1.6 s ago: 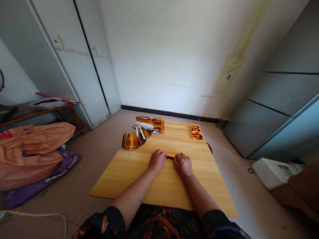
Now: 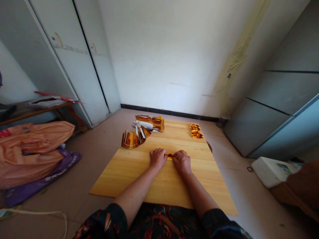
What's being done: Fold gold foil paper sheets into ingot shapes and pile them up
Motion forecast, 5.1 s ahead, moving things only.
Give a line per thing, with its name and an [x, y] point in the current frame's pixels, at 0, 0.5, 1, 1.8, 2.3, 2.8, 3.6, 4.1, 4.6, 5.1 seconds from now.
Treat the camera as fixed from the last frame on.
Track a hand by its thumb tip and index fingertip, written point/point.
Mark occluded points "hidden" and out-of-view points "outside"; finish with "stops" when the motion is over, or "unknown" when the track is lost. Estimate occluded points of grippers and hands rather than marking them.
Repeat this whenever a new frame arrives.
left hand: [165, 155]/[165, 156] [166, 154]/[163, 145] [167, 158]/[162, 141] [166, 157]/[162, 141] [164, 156]/[167, 152] [166, 159]/[168, 155] [167, 158]/[169, 157] [168, 159]/[169, 157] [168, 159]/[169, 155] [167, 160]/[169, 153]
right hand: [175, 156]/[174, 157] [172, 155]/[171, 158] [172, 155]/[171, 158] [172, 155]/[172, 158] [175, 156]/[174, 157] [180, 158]/[179, 156] [178, 158]/[177, 159] [179, 159]/[177, 157] stops

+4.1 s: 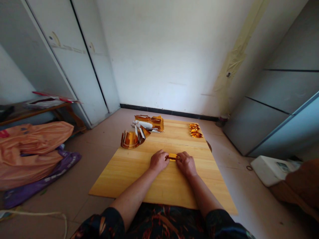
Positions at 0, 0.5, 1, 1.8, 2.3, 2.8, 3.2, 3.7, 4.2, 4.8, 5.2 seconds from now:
left hand: [168, 158]/[168, 157] [167, 159]/[169, 155] [167, 159]/[168, 152] [168, 156]/[168, 158] [167, 155]/[167, 156] [168, 157]/[168, 155] [168, 158]/[169, 154] [168, 156]/[168, 156] [169, 157]/[167, 147] stops

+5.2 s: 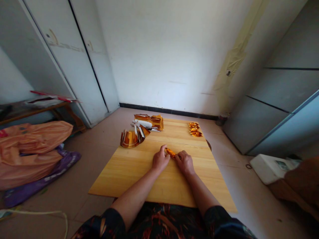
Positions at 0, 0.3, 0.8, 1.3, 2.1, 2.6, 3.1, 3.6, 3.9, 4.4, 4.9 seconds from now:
gold foil paper ingot: [170, 153] [170, 153] [171, 155] [171, 155] [171, 156] [171, 155] [173, 156] [173, 156] [172, 156] [188, 148] [198, 137]
left hand: [168, 155]/[166, 146] [167, 154]/[165, 145] [166, 155]/[166, 145] [167, 154]/[166, 146] [167, 155]/[169, 151] [167, 155]/[169, 151] [167, 155]/[169, 151] [166, 156]/[167, 152] [164, 157]/[167, 152] [165, 158]/[167, 150] [165, 159]/[167, 153]
right hand: [177, 154]/[177, 159] [176, 155]/[177, 160] [178, 154]/[177, 159] [177, 154]/[177, 159] [178, 156]/[177, 157] [178, 156]/[177, 158] [178, 158]/[177, 155] [181, 160]/[180, 158] [182, 159]/[181, 160] [197, 147]/[195, 149] [205, 139]/[204, 140]

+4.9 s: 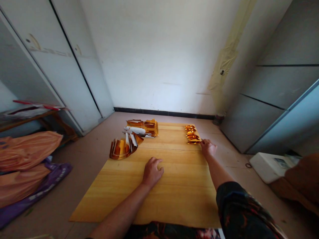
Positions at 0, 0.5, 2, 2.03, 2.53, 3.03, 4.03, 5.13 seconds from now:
white-backed gold foil sheet: hidden hidden hidden hidden [122, 145] [123, 144] [162, 163] [160, 171]
left hand: [160, 167]/[162, 161] [160, 169]/[162, 163] [133, 153]/[130, 148] [133, 153]/[131, 148] [129, 142]/[131, 145] [129, 143]/[130, 143] [159, 168]/[162, 166] [161, 154]/[170, 156]
right hand: [202, 142]/[201, 143] [200, 141]/[200, 142] [159, 168]/[158, 172] [159, 168]/[158, 172] [159, 168]/[159, 172] [159, 169]/[158, 172] [168, 164]/[168, 153] [164, 163]/[158, 162]

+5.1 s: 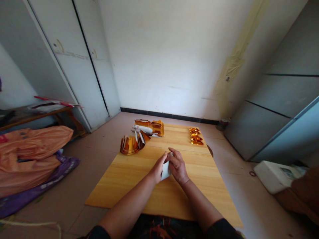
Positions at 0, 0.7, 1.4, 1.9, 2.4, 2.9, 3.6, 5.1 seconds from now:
left hand: [168, 152]/[176, 155] [166, 162]/[164, 149] [166, 169]/[172, 164] [164, 166]/[168, 161] [158, 165]/[165, 163] [155, 162]/[162, 162] [160, 167]/[162, 162] [159, 160]/[159, 163]
right hand: [170, 161]/[164, 160] [175, 158]/[180, 151] [177, 167]/[176, 155] [179, 179]/[170, 171] [173, 169]/[170, 170] [173, 159]/[171, 161] [172, 181]/[169, 180] [173, 158]/[171, 158]

